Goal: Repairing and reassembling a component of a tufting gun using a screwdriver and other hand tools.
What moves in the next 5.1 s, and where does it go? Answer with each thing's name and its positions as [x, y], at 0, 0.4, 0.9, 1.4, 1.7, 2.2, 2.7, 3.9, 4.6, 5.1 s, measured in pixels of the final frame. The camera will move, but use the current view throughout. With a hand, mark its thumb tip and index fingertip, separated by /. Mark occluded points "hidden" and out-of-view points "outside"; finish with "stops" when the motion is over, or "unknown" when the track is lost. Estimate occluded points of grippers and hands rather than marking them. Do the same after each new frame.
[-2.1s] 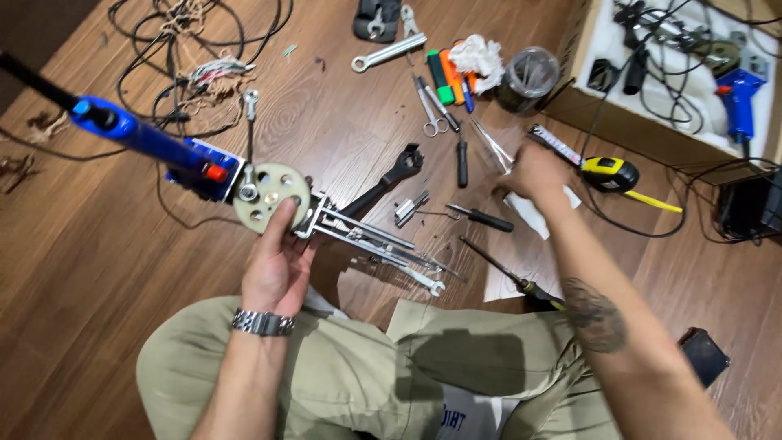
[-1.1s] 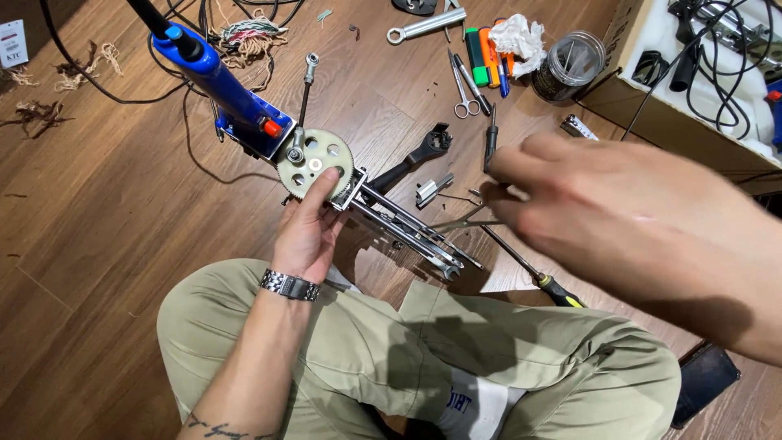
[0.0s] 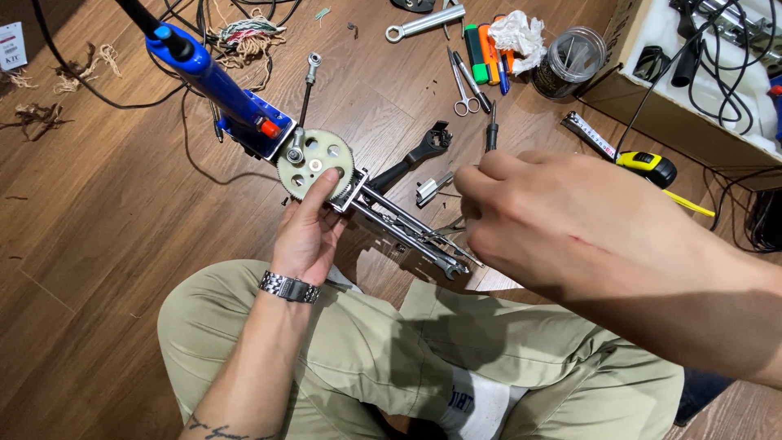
long steel forceps: [455, 226] [453, 223] [518, 186] [505, 206] [506, 207] [526, 210] [530, 197] stops
right hand: [502, 256]/[513, 246] [511, 247]/[522, 237] [606, 193]/[561, 164] [546, 220]/[527, 193] [539, 221]/[530, 205] [547, 235]/[552, 220] [541, 231]/[550, 217] [471, 233]/[469, 226] [457, 218]/[454, 202] [457, 213]/[453, 198]

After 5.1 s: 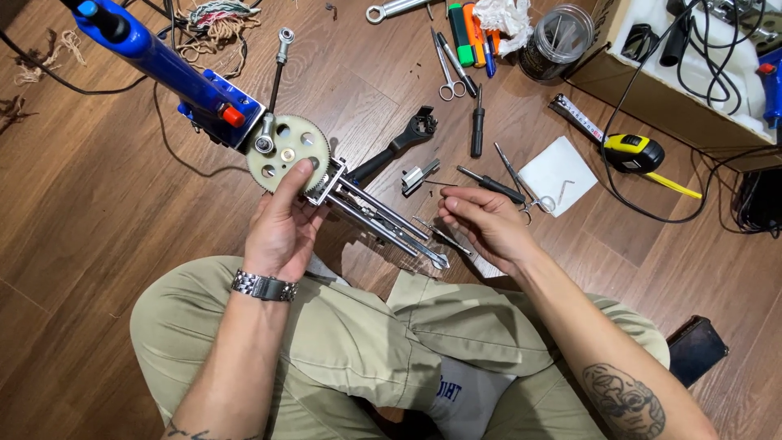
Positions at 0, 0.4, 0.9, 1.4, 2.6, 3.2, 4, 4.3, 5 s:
right hand: [448, 204]/[443, 189] [447, 213]/[445, 209] [438, 202]/[433, 196] [454, 202]/[446, 186] [432, 213]/[430, 199] [434, 214]/[434, 206] [419, 242]/[412, 232] [420, 241]/[412, 231] [477, 202]/[475, 195]

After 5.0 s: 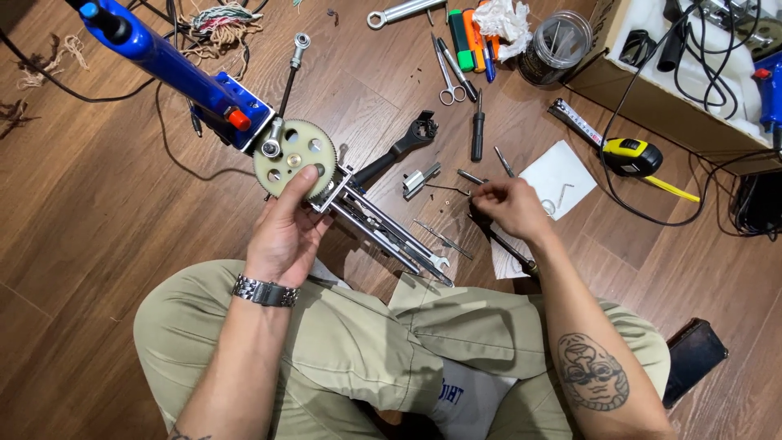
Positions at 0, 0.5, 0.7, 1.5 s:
right hand: [477, 206]/[475, 199] [469, 214]/[466, 211] [466, 217]/[464, 216] [495, 196]/[490, 189]

